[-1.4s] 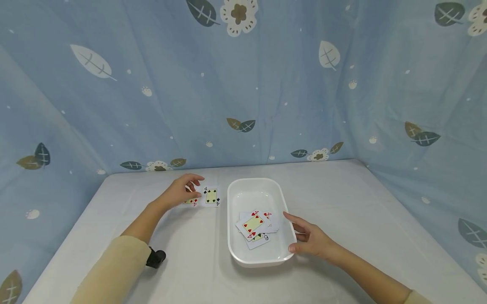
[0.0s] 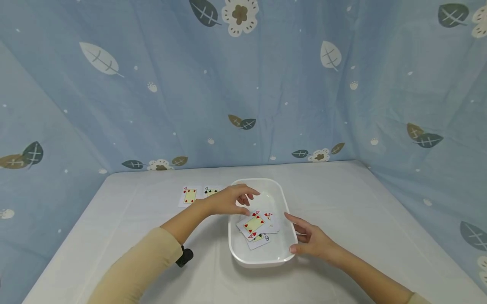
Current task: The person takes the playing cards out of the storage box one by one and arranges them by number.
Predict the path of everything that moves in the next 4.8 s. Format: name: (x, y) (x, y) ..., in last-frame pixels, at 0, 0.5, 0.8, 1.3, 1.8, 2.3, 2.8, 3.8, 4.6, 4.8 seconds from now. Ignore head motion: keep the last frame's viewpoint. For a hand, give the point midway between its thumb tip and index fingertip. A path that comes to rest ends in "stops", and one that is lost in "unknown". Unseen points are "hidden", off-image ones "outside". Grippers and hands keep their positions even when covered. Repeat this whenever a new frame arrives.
four of hearts playing card: (254, 224) (254, 224) (256, 224) (257, 224) (256, 222) (258, 217) (253, 203) (209, 180) (171, 185) (167, 190)
left hand: (253, 206) (261, 218) (258, 223) (257, 224) (257, 214) (256, 208) (248, 194) (202, 169) (163, 176) (159, 179)

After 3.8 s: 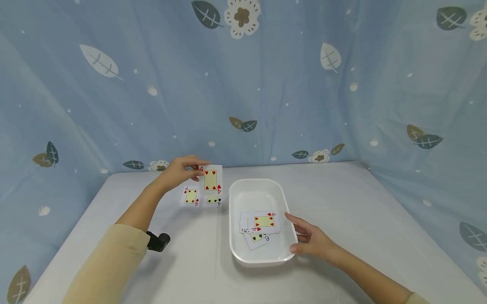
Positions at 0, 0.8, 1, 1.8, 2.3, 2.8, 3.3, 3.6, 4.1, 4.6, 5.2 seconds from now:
four of hearts playing card: (211, 180) (173, 186) (169, 190) (166, 195) stops
left hand: (203, 169) (165, 176) (160, 180) (160, 187) (162, 190) (161, 194) (173, 188) (183, 189) (203, 195) (228, 201) (260, 211)

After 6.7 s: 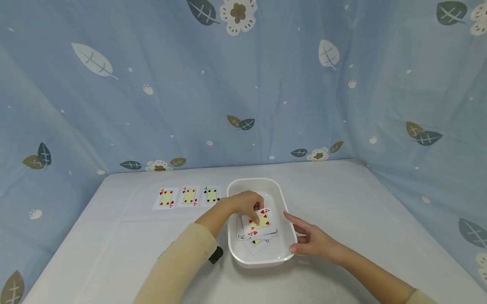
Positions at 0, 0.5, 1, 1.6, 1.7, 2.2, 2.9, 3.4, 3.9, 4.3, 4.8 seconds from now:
four of hearts playing card: (259, 222) (256, 216) (261, 211) (257, 193) (255, 189) (238, 174) (202, 168) (181, 172) (163, 181) (148, 190) (139, 197)
left hand: (258, 220) (258, 213) (259, 204) (252, 185) (249, 182) (231, 169) (193, 163) (170, 169) (151, 176) (135, 183) (130, 191)

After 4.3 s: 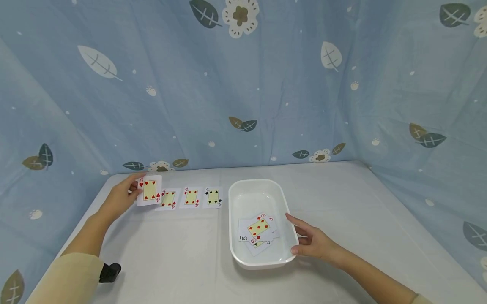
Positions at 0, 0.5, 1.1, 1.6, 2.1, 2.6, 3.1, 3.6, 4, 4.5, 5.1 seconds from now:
four of hearts playing card: (150, 190) (141, 197) stops
left hand: (137, 183) (132, 191) (135, 195) (130, 196) (139, 197) (158, 194) (181, 195) (201, 201) (220, 206) (240, 213) (259, 210)

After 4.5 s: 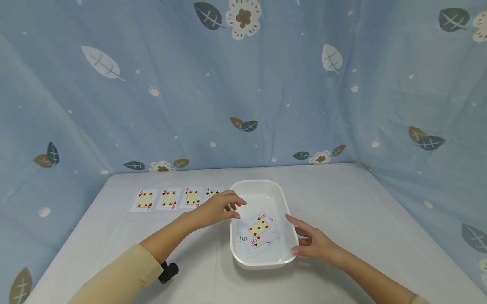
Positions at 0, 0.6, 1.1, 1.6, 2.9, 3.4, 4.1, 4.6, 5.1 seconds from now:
five of diamonds playing card: (259, 228) (259, 228) (259, 228) (260, 229) (265, 212) (251, 201) (222, 204) (209, 214) (208, 225)
left hand: (241, 213) (260, 211) (263, 221) (261, 228) (261, 201) (242, 190) (212, 193) (202, 201) (200, 213)

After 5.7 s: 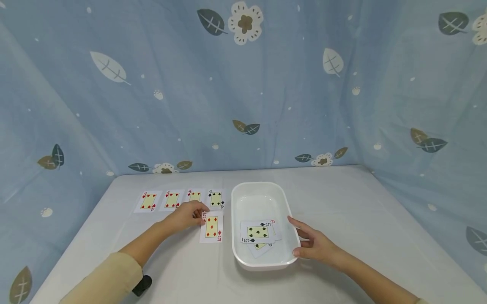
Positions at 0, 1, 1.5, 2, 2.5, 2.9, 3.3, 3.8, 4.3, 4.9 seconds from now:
left hand: (204, 219) (210, 212) (222, 204) (236, 205) (254, 209) (260, 219) (262, 227) (264, 234) (260, 234) (255, 231)

